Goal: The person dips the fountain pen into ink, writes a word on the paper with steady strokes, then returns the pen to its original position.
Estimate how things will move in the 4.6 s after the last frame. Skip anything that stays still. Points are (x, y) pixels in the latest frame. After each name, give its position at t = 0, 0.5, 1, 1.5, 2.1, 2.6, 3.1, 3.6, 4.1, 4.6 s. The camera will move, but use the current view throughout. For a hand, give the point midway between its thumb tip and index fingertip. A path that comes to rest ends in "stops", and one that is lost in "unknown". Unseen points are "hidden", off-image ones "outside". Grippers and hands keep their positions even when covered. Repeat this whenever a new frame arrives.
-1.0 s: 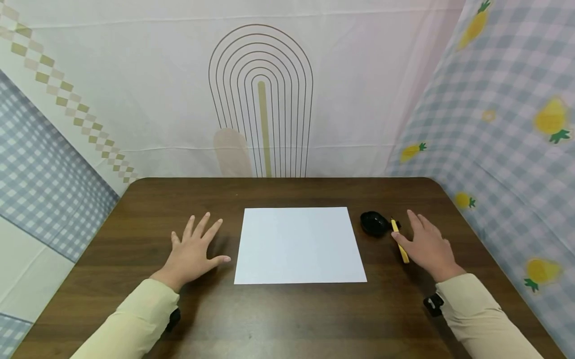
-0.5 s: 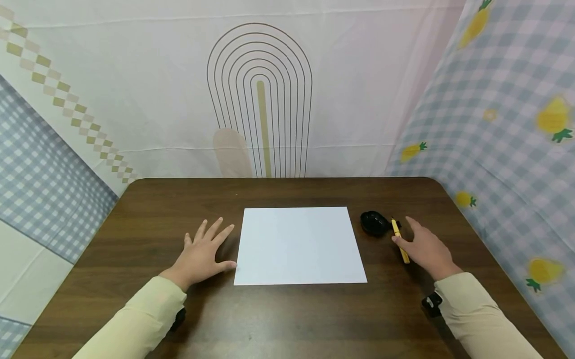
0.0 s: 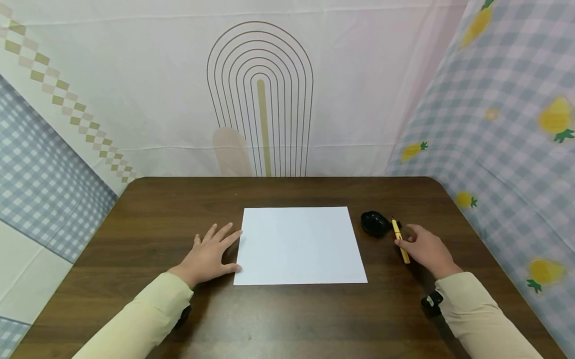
yellow fountain pen: (401, 241) (401, 241) (400, 241) (400, 239) (399, 231) (395, 228) stops
right hand: (404, 234) (405, 241) (404, 245) (405, 246) (405, 240) (402, 236) (401, 237) (400, 235) (399, 233) (399, 229)

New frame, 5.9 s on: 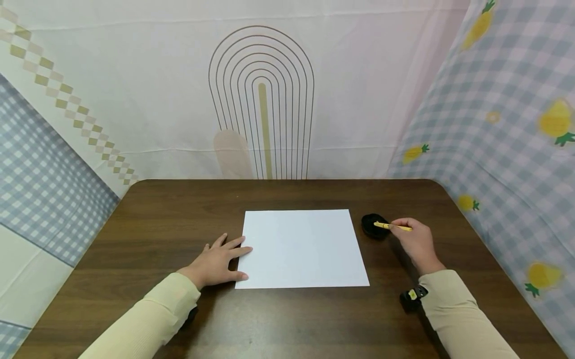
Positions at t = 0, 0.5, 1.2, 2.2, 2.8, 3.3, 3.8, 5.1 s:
yellow fountain pen: (393, 226) (392, 226) (387, 218) (362, 212) (344, 212) (334, 214) (325, 216) (311, 219)
right hand: (393, 224) (392, 223) (388, 216) (363, 211) (346, 211) (336, 213) (327, 215) (312, 218)

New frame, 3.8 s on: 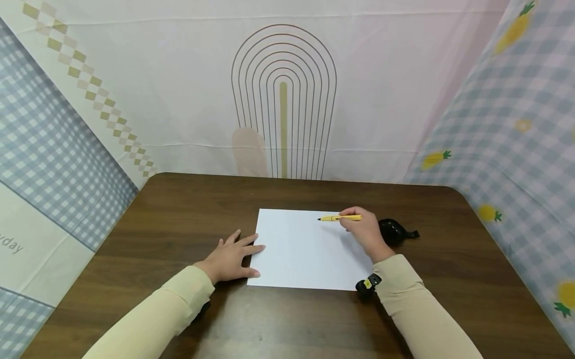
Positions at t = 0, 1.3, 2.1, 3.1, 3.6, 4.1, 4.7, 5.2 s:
yellow fountain pen: (340, 218) (325, 221) (319, 223) (321, 224) (326, 223) (331, 223) (339, 222) (344, 223)
right hand: (342, 217) (327, 220) (321, 222) (323, 223) (328, 223) (334, 222) (341, 222) (347, 222)

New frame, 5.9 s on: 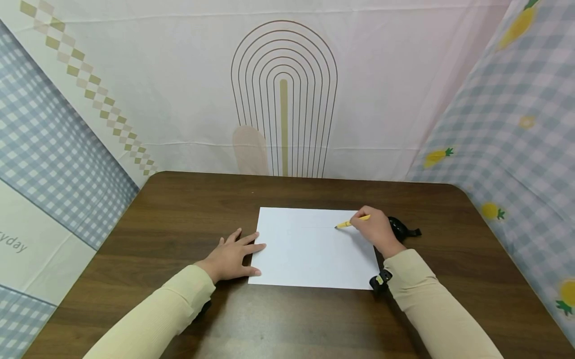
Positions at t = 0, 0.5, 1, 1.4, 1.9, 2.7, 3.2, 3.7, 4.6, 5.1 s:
yellow fountain pen: (352, 222) (358, 222) (358, 223) (354, 220) (348, 216) (341, 213) (341, 214) (340, 214) (339, 218) (338, 221)
right hand: (356, 220) (360, 221) (361, 221) (357, 216) (351, 213) (345, 211) (344, 212) (344, 212) (343, 216) (342, 219)

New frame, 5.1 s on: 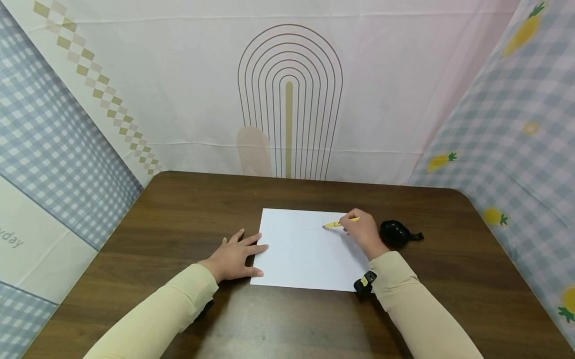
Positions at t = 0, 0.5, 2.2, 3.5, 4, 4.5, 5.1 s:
yellow fountain pen: (341, 223) (340, 225) (338, 232) (334, 239) (333, 242) (332, 244) (330, 246)
right hand: (344, 221) (344, 224) (341, 232) (337, 238) (336, 241) stops

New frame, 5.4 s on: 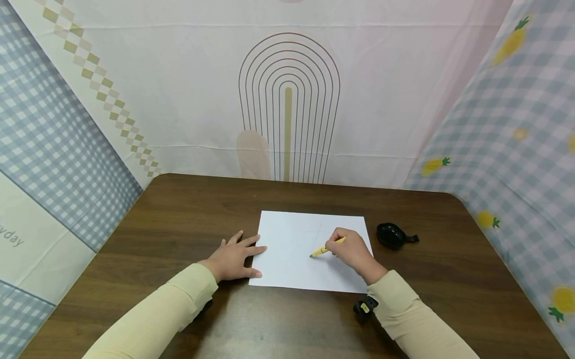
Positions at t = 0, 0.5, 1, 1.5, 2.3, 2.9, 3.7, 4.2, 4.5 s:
yellow fountain pen: (328, 247) (330, 244) (333, 239) (336, 235) (337, 229) (337, 228) (338, 231) stops
right hand: (331, 246) (334, 244) (337, 238) (340, 233) (341, 227) (340, 227) (341, 230) (342, 232) (344, 233)

